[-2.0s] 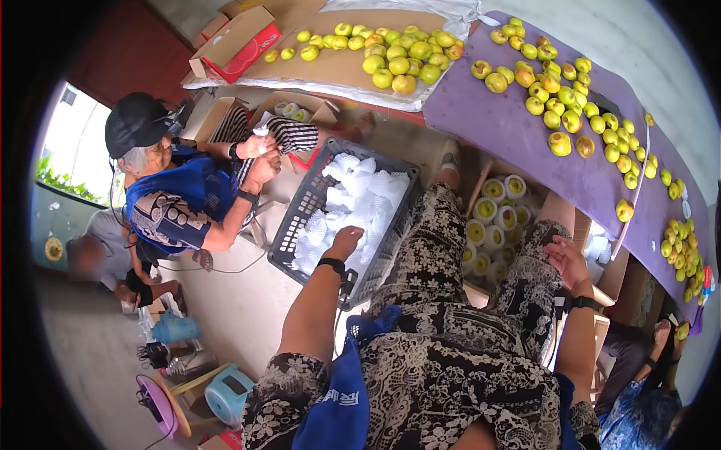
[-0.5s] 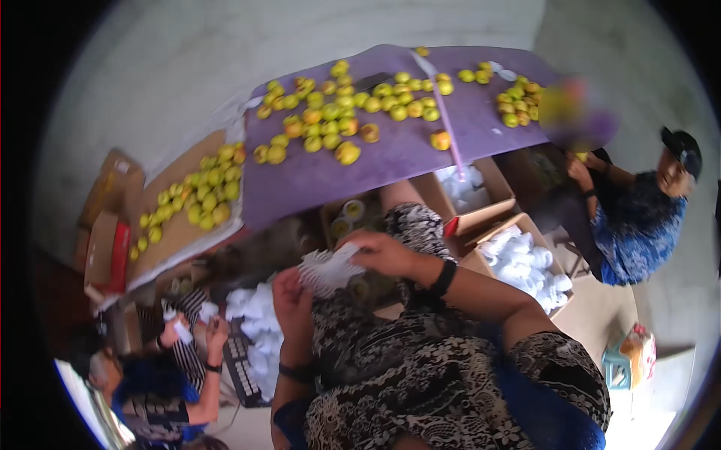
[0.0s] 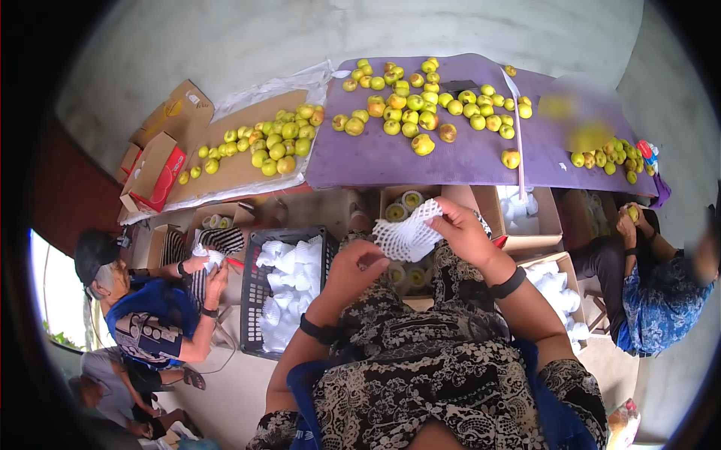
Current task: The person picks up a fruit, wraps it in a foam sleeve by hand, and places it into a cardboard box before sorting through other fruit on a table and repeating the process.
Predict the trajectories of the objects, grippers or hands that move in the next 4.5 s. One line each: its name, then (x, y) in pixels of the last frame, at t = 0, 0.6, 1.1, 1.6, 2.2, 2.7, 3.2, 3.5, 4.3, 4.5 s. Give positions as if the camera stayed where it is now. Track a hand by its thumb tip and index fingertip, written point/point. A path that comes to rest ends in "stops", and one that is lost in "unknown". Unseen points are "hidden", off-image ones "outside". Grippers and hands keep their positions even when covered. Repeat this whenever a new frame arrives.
white foam net sleeve: (407, 234) (406, 246) (409, 239) (398, 245) (398, 261) (404, 263) (406, 282) (406, 265) (410, 256) (412, 259)
left hand: (387, 274)/(382, 248) (404, 265)/(410, 243) (373, 250)/(374, 236) (401, 265)/(402, 249) (386, 281)/(401, 260) (399, 293)/(409, 267) (422, 298)/(428, 280) (398, 287)/(391, 224) (417, 291)/(422, 283) (419, 285)/(419, 274)
right hand: (429, 222)/(420, 213) (424, 232)/(417, 221) (435, 228)/(423, 217) (421, 250)/(413, 232) (423, 255)/(418, 240) (403, 256)/(391, 248) (393, 282)/(381, 277) (396, 262)/(386, 256) (401, 258)/(393, 263) (408, 249)/(398, 257)

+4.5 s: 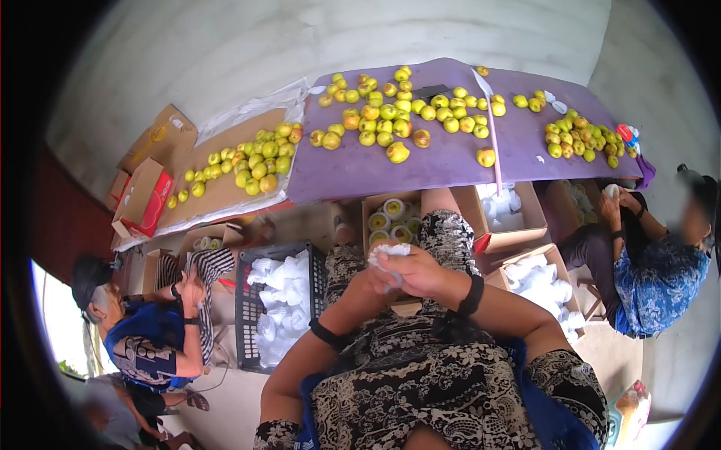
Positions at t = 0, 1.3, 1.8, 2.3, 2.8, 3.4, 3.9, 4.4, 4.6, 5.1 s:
white foam net sleeve: (388, 262) (372, 245) (346, 256) (360, 264) (371, 258) (379, 256) (376, 255) (377, 244) (375, 244) (370, 222)
yellow-green apple: (467, 124) (467, 124) (467, 124) (467, 124) (467, 124) (467, 124) (467, 124) (465, 121) (465, 123) (441, 115)
left hand: (399, 288)/(398, 277) (358, 270)/(354, 249) (351, 275)/(351, 253) (363, 276)/(357, 252) (366, 263)/(366, 248) (370, 267)/(360, 248) (365, 255)/(363, 248) (365, 242)/(363, 240) (363, 242)/(363, 240) (358, 220)/(358, 220)
right hand: (380, 253)/(371, 261) (398, 214)/(390, 205) (370, 271)/(370, 258) (376, 254)/(377, 252) (383, 254)/(386, 250) (392, 248)/(392, 243) (415, 223)/(414, 218) (464, 126)/(466, 117) (464, 124)/(465, 115) (440, 120)/(445, 110)

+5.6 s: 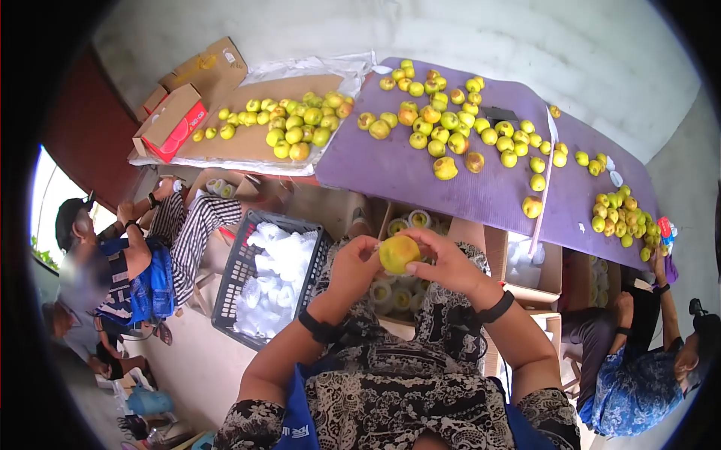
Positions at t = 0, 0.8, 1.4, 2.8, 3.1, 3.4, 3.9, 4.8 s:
white foam net sleeve: (375, 254) (360, 264) (362, 261) (380, 262) (392, 254) (390, 245) (377, 246) (396, 289)
yellow-green apple: (399, 254) (394, 283) (388, 280) (393, 288) (402, 283) (399, 268) (387, 268) (393, 298)
left hand: (383, 253)/(383, 249) (378, 281)/(380, 273) (360, 275)/(377, 263) (361, 298)/(410, 264) (354, 288)/(409, 256) (359, 259)/(408, 248) (380, 272)/(396, 247) (398, 314)/(387, 262)
right hand: (408, 270)/(400, 234) (390, 305)/(390, 260) (379, 302)/(393, 262) (399, 305)/(403, 283) (409, 303)/(422, 276) (401, 289)/(418, 261) (394, 292)/(414, 260) (428, 286)/(416, 287)

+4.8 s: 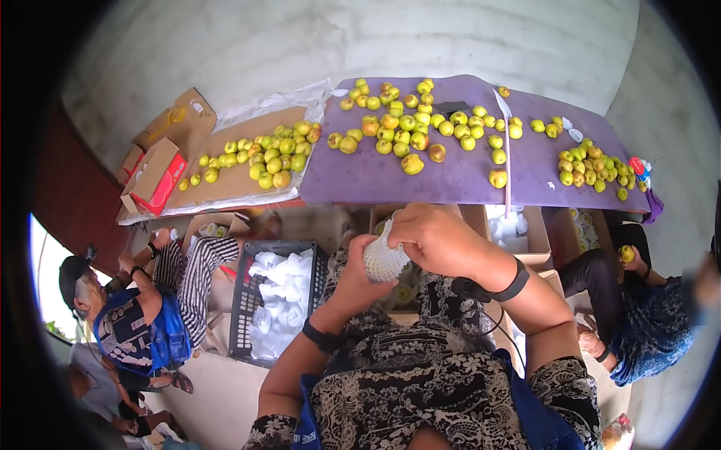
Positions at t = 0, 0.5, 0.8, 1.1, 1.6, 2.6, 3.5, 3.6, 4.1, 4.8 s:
white foam net sleeve: (385, 254) (386, 255) (386, 262) (382, 263) (372, 254) (369, 270) (435, 227) (433, 231) (449, 235) hidden
yellow-green apple: (384, 260) (392, 261) (395, 265) (388, 261) (373, 250) (372, 271) (435, 228) (433, 232) (449, 236) hidden
left hand: (394, 281)/(375, 239) (401, 284)/(382, 237) (410, 281)/(374, 232) (402, 289)/(367, 239) (388, 278)/(355, 238) (380, 291)/(361, 241) (194, 409)/(170, 375) (193, 410)/(175, 386) (261, 228)/(277, 222) (344, 255)/(344, 245)
right hand: (408, 240)/(398, 241) (405, 275)/(383, 251) (404, 283)/(381, 250) (399, 285)/(378, 242) (404, 273)/(402, 264) (384, 289)/(355, 255) (436, 222)/(440, 214) (434, 225)/(438, 218) (447, 230)/(455, 226) (426, 244)/(422, 235)

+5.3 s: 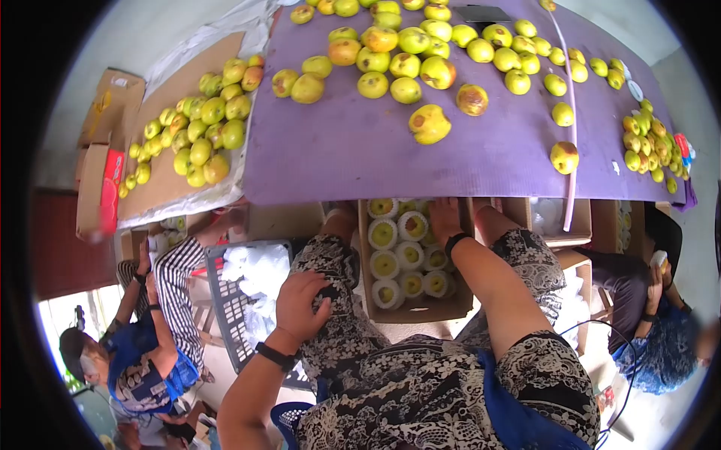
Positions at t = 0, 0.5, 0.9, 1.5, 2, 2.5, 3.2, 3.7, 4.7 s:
white foam net sleeve: hidden hidden hidden hidden (291, 344) (257, 349) (339, 355) (344, 386) (369, 386)
left hand: (327, 301)/(326, 285) (317, 309)/(314, 291) (269, 327)/(272, 327) (302, 357)/(306, 352) (285, 351)/(286, 347) (254, 361)/(248, 356) (328, 360)/(329, 342) (320, 396)/(310, 386) (372, 392)/(379, 372)
right hand: (439, 215)/(437, 207) (441, 225)/(440, 207) (446, 273)/(448, 261) (422, 303)/(423, 290) (427, 309)/(426, 297) (364, 358)/(353, 346) (359, 359)/(358, 350) (367, 362)/(366, 355) (376, 394)/(359, 358)

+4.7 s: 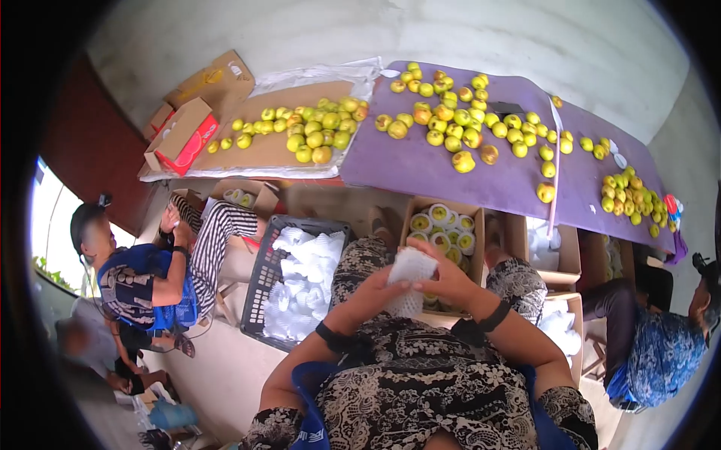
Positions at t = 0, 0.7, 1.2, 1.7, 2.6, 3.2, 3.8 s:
white foam net sleeve: (409, 279) (413, 302) (429, 287) (436, 286) (428, 259) (423, 226) (386, 192)
left hand: (411, 284)/(417, 276) (419, 313)/(430, 307) (434, 310)/(439, 312) (428, 305)/(430, 306) (346, 175)/(340, 167) (409, 227)/(409, 214) (377, 194)/(370, 182)
right hand: (415, 279)/(411, 245) (404, 303)/(395, 295) (417, 287)/(412, 292) (427, 272)/(424, 286) (427, 242)/(420, 244) (419, 222)/(419, 214) (416, 204)/(416, 195)

